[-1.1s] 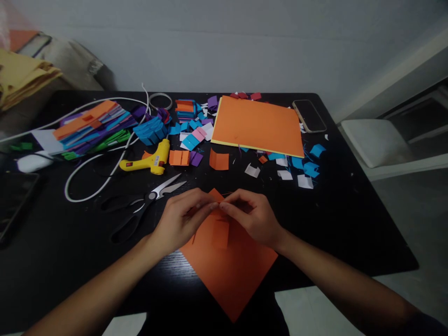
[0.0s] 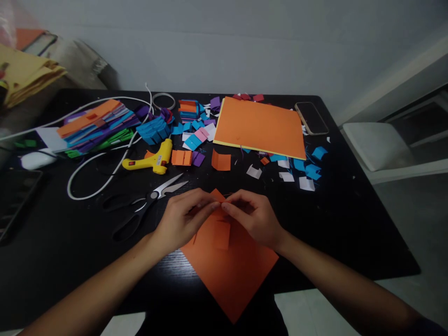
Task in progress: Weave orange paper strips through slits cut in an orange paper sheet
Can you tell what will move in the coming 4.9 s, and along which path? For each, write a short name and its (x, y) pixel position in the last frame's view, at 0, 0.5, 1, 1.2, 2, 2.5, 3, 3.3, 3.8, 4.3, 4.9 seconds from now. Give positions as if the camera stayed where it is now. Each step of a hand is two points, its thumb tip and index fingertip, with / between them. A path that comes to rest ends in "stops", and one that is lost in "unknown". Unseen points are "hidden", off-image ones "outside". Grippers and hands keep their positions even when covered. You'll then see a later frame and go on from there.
left hand: (217, 204)/(217, 207) (218, 204)/(215, 208) (215, 206)/(217, 199) stops
right hand: (221, 207)/(223, 208) (221, 206)/(223, 208) (221, 206)/(222, 205) (222, 207)/(222, 201) (226, 206)/(224, 196) stops

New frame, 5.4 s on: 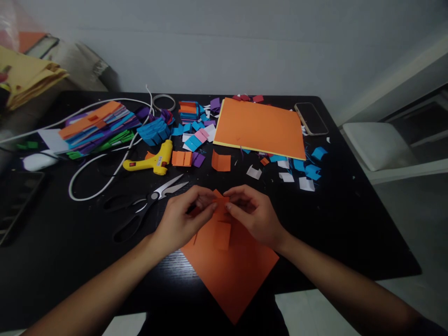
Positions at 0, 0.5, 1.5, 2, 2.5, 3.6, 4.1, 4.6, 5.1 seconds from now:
bundle of small folded orange papers: (221, 205) (221, 206) (221, 206) (221, 206) (220, 206) (221, 209) (179, 157) (181, 159) (206, 168)
left hand: (214, 205)/(215, 199) (215, 205)/(215, 199) (215, 205)/(215, 200) (215, 205)/(214, 200) (211, 201)/(217, 205) (226, 220)/(233, 199) (187, 165)/(185, 150) (186, 166)/(186, 154) (214, 176)/(210, 164)
right hand: (226, 205)/(224, 197) (225, 205)/(224, 197) (226, 205)/(224, 196) (225, 204)/(224, 196) (225, 202)/(226, 191) (224, 203)/(228, 188) (224, 200)/(227, 188) (225, 201)/(226, 194) (229, 195)/(225, 196)

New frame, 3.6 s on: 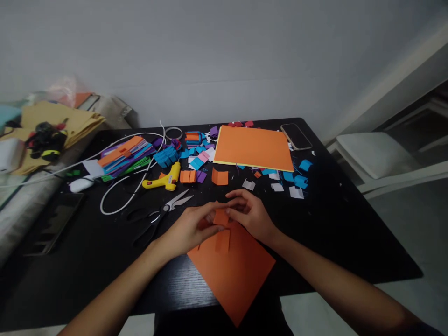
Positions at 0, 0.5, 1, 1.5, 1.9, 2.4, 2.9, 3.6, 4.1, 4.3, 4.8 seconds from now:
bundle of small folded orange papers: (221, 217) (186, 176) (188, 177) (207, 182) (223, 205) (221, 209) (220, 212) (184, 177) (185, 178) (186, 178) (224, 214)
left hand: (225, 226)/(231, 208) (192, 181)/(191, 170) (192, 182)/(192, 173) (212, 188)/(211, 179) (228, 215)/(226, 196) (228, 219)/(225, 199) (227, 223)/(227, 202) (194, 185)/(188, 178) (189, 183)/(187, 179) (189, 183)/(186, 178) (227, 223)/(228, 205)
right hand: (223, 211)/(227, 198) (223, 208)/(225, 199) (223, 209)/(224, 204) (226, 203)/(223, 206) (231, 201)/(226, 204) (227, 207)/(229, 209) (225, 212)/(229, 211) (229, 201)/(226, 208) (230, 201)/(228, 208) (229, 201)/(229, 207) (231, 209)/(228, 207)

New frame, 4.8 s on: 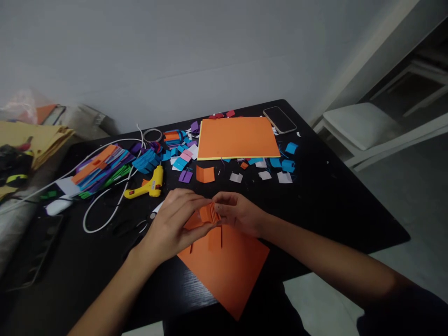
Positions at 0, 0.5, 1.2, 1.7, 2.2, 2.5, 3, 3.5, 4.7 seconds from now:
left hand: (214, 222)/(212, 203) (214, 224)/(214, 206) (213, 223)/(213, 205) (210, 222)/(213, 207) (216, 225)/(213, 204) (205, 217)/(202, 200) (206, 217)/(209, 197) (210, 222)/(217, 198) (206, 219)/(203, 201)
right hand: (214, 207)/(213, 205) (211, 213)/(215, 212) (209, 219)/(216, 215) (207, 227)/(212, 216) (212, 214)/(213, 212) (214, 205)/(213, 207) (214, 203)/(215, 206) (215, 199)/(211, 201) (213, 204)/(215, 205)

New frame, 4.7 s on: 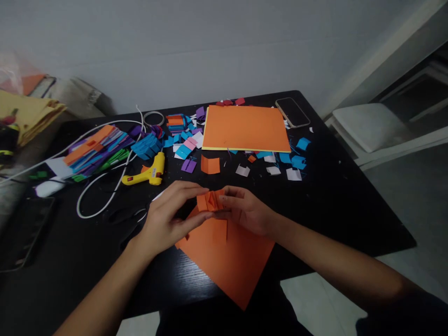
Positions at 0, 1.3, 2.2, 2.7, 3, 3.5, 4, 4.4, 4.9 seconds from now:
left hand: (210, 213)/(209, 193) (215, 212)/(219, 198) (214, 205)/(213, 202) (209, 201)/(209, 204) (209, 201)/(211, 201) (214, 208)/(215, 191) (214, 208)/(217, 190) (209, 200)/(212, 196) (209, 200)/(207, 199)
right hand: (220, 197)/(221, 198) (209, 213)/(215, 208) (210, 212)/(210, 206) (208, 213)/(210, 205) (210, 210)/(211, 208) (211, 208)/(217, 205) (212, 206)/(217, 205) (213, 206)/(217, 201) (214, 202)/(215, 197)

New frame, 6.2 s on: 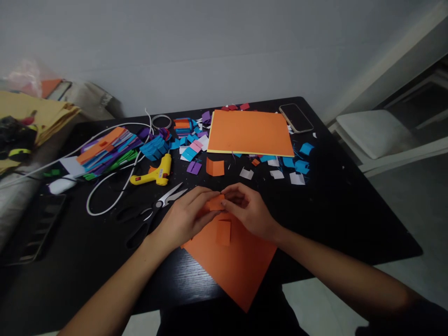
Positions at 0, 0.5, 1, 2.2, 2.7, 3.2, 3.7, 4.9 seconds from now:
bundle of small folded orange papers: (216, 203) (217, 202) (195, 183) (175, 168) stops
folded orange paper strip: (223, 232) (223, 232) (223, 232) (223, 232) (223, 232) (223, 232) (223, 232) (227, 183)
folded orange paper strip: hidden (181, 236) (181, 236) (181, 236) (181, 236) (181, 236) (181, 236) (194, 205)
left hand: (217, 212)/(221, 195) (215, 204)/(216, 200) (193, 185)/(191, 184) (184, 191)/(187, 188) (185, 193)/(189, 191) (188, 197)/(175, 212) (180, 223)/(192, 223) (188, 206)/(190, 208)
right hand: (219, 202)/(222, 194) (218, 205)/(219, 200) (220, 201)/(220, 196) outside/(240, 320) unknown

